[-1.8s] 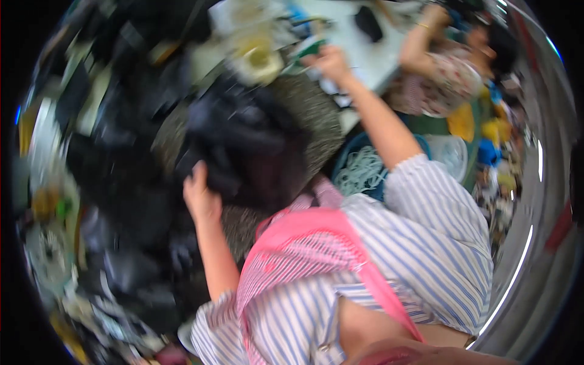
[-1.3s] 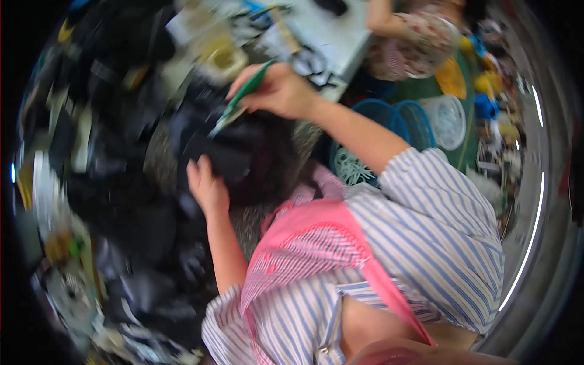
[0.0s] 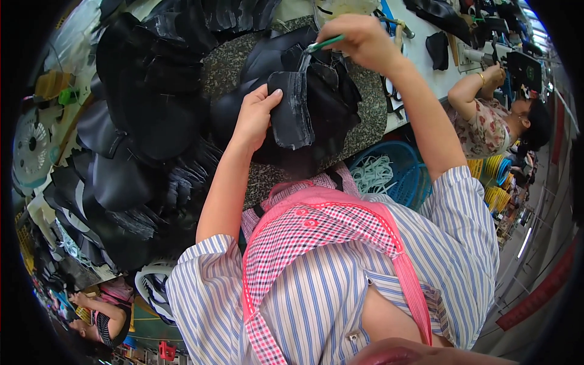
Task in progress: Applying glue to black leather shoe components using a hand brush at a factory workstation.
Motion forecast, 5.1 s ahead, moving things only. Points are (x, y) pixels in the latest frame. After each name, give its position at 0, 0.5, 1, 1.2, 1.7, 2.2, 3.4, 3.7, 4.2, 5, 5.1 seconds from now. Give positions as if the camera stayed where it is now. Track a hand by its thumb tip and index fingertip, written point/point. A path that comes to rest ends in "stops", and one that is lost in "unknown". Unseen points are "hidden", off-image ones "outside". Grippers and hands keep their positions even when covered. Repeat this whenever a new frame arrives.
green glue brush: (325, 43) (366, 22) (388, 51) (389, 55) (343, 76) (349, 94) (331, 34) (335, 24) (356, 29) (361, 76) (354, 92)
black leather shoe piece: (285, 109) (87, 157) (152, 116) (152, 116) (152, 116) (152, 116) (152, 116) (152, 116) hidden hidden hidden
black leather shoe piece: hidden hidden hidden (253, 111) (274, 100) (280, 88) (288, 105) (281, 117) (95, 167) (109, 125) (109, 125)
left hand: (282, 91)/(291, 91) (61, 181)/(52, 170) (130, 110)/(107, 115) (259, 127)/(238, 114) (264, 87)/(268, 83) (266, 77)/(273, 75) (282, 93)/(283, 98) (270, 106)/(273, 112) (66, 154)/(59, 139) (291, 88)/(283, 80) (290, 85)/(284, 76)
right hand: (331, 56)/(322, 49) (372, 23)/(370, 21) (390, 51)/(388, 48) (392, 55)/(389, 51) (347, 80)/(342, 76) (350, 92)/(347, 88) (337, 46)/(333, 39) (339, 35)/(337, 28) (356, 30)/(358, 24) (375, 71)/(361, 65) (365, 84)/(353, 79)

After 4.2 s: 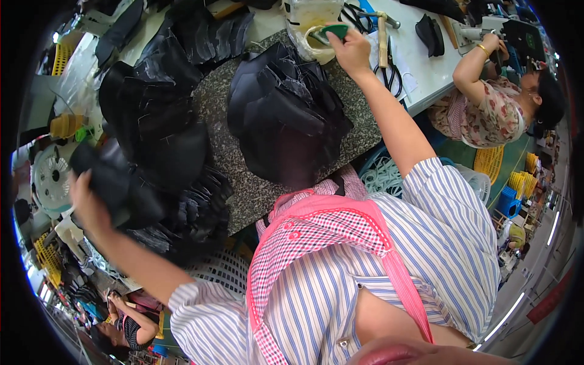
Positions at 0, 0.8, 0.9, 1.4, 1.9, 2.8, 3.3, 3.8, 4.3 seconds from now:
green glue brush: (332, 33) (351, 80) (344, 97) (341, 99) (338, 97) (328, 109) (296, 91) (359, 30) (355, 66)
black leather shoe piece: (114, 187) (122, 152) stops
black leather shoe piece: (283, 111) (289, 109) (287, 111) (290, 127) (278, 118) (281, 112) (280, 116) (62, 178) (143, 204)
left hand: (88, 178)/(81, 166) (280, 103)/(271, 96) (277, 100)/(270, 93) (288, 108)/(286, 98) (274, 116)/(267, 111) (273, 110)/(279, 107) (274, 112)/(281, 109) (50, 214)/(44, 205) (243, 135)/(231, 121)
right hand: (332, 35)/(334, 28) (363, 73)/(349, 68) (354, 88)/(341, 85) (354, 88)/(341, 86) (339, 97)/(335, 92) (322, 116)/(323, 114) (302, 96)/(294, 92) (357, 29)/(356, 31) (357, 65)/(355, 67)

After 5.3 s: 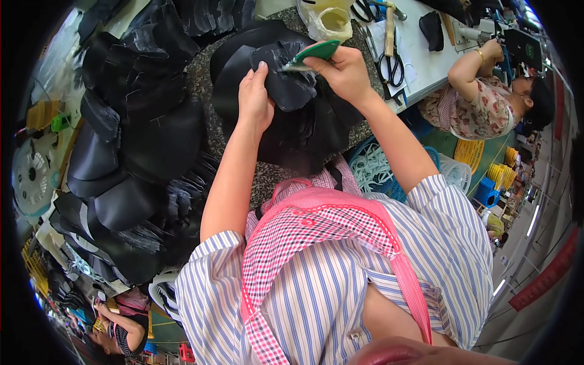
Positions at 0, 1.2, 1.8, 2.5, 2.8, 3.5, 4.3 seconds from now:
green glue brush: (312, 55) (355, 14) (387, 35) (322, 61) (310, 95) (297, 68) (326, 87)
black leather shoe piece: (283, 82) (145, 111) (92, 154) (94, 145) stops
black leather shoe piece: hidden (271, 76) (271, 76) (270, 73) (270, 77) (276, 85) (213, 71)
left hand: (264, 62)/(275, 60) (77, 154)/(77, 140) (82, 138)/(73, 143) (269, 77)/(273, 78) (261, 81)/(267, 82) (271, 88)/(275, 92) (191, 86)/(194, 88)
right hand: (315, 64)/(311, 58) (354, 17)/(353, 15) (386, 35)/(386, 42) (322, 64)/(316, 59) (313, 96)/(311, 92) (305, 54)/(300, 49) (328, 94)/(313, 76)

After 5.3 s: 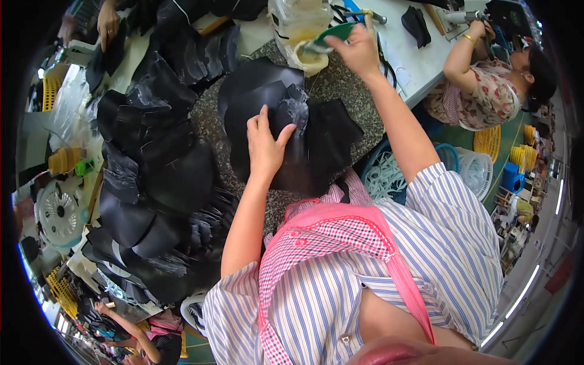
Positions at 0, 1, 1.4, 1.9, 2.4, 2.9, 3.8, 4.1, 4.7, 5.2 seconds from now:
green glue brush: (328, 38) (304, 123) (317, 96) (297, 52) (305, 86) (295, 72) (328, 101) (351, 49) (311, 50) (311, 50)
stack of black leather pieces: (290, 128) (290, 128) (290, 128) (290, 128) (290, 128) (290, 128) (290, 128) (290, 128) (290, 128) (280, 151)
black leather shoe piece: (278, 114) (276, 115) (267, 105) (290, 112) (275, 113) (274, 114) (124, 193) (132, 200) stops
left hand: (287, 125)/(266, 108) (260, 106)/(269, 104) (252, 97)/(261, 91) (271, 99)/(281, 96) (257, 100)/(268, 98) (250, 102)/(260, 104) (107, 203)/(100, 209) (258, 120)/(244, 101) (244, 90)/(233, 75) (235, 137)/(232, 132)
right hand: (333, 40)/(339, 38) (309, 118)/(303, 114) (314, 98)/(312, 94) (303, 62)/(299, 54) (310, 98)/(303, 91) (302, 80)/(300, 74) (337, 94)/(331, 86) (355, 54)/(351, 48) (322, 115)/(334, 96) (301, 160)/(293, 130)

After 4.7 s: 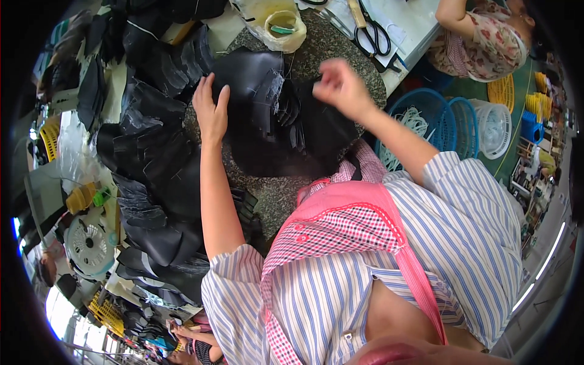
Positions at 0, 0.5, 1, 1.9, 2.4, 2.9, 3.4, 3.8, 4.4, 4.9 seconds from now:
green glue brush: (281, 29) (281, 29) (281, 29) (281, 29) (294, 8) (303, 58) (282, 79) (307, 95) (295, 4) (335, 18)
stack of black leather pieces: (283, 119) (277, 140) (312, 127) (275, 142) (271, 148) stops
black leather shoe piece: hidden hidden hidden hidden (234, 147) (263, 115) (269, 104) (267, 109) (204, 122) (175, 74)
left hand: (228, 87)/(214, 75) (231, 136)/(229, 130) (302, 148)/(271, 137) (271, 144)/(244, 137) (233, 142)/(231, 136) (251, 109)/(260, 106) (256, 101)/(266, 97) (255, 102)/(264, 98) (188, 113)/(197, 116) (196, 89)/(187, 89)
right hand: (312, 94)/(322, 71) (297, 146)/(285, 116) (351, 132)/(341, 100) (290, 136)/(292, 104) (297, 14)/(301, 12) (311, 54)/(308, 54) (297, 82)/(292, 79) (312, 92)/(308, 88) (298, 10)/(297, 5) (339, 11)/(339, 12)

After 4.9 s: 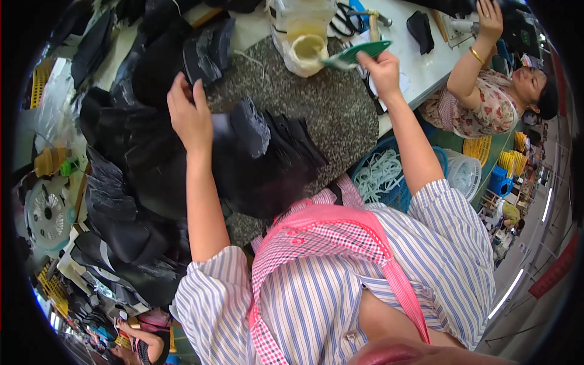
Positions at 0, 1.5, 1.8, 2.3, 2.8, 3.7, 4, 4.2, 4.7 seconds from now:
green glue brush: (357, 55) (305, 69) (303, 64) (315, 143) (301, 132) (300, 123) (288, 128) (312, 109) (330, 92)
black leather shoe piece: (182, 62) (173, 72) (173, 72) (173, 72) (173, 72) (173, 72) (173, 72) (173, 72) (153, 55)
black leather shoe piece: (248, 130) (279, 130) (277, 132) (268, 132) (260, 139) (202, 127) (221, 124) (194, 111) (225, 108)
left hand: (200, 87)/(189, 83) (270, 131)/(271, 122) (269, 133)/(270, 124) (259, 134)/(260, 122) (246, 141)/(248, 131) (188, 132)/(189, 115) (210, 127)/(213, 112) (155, 124)/(148, 112) (178, 76)/(164, 68)
right hand: (362, 49)/(361, 49) (311, 78)/(307, 74) (310, 73)/(306, 68) (322, 147)/(300, 132) (303, 130)/(276, 116) (300, 127)/(279, 123) (290, 130)/(264, 123) (312, 110)/(289, 106) (335, 90)/(321, 87)

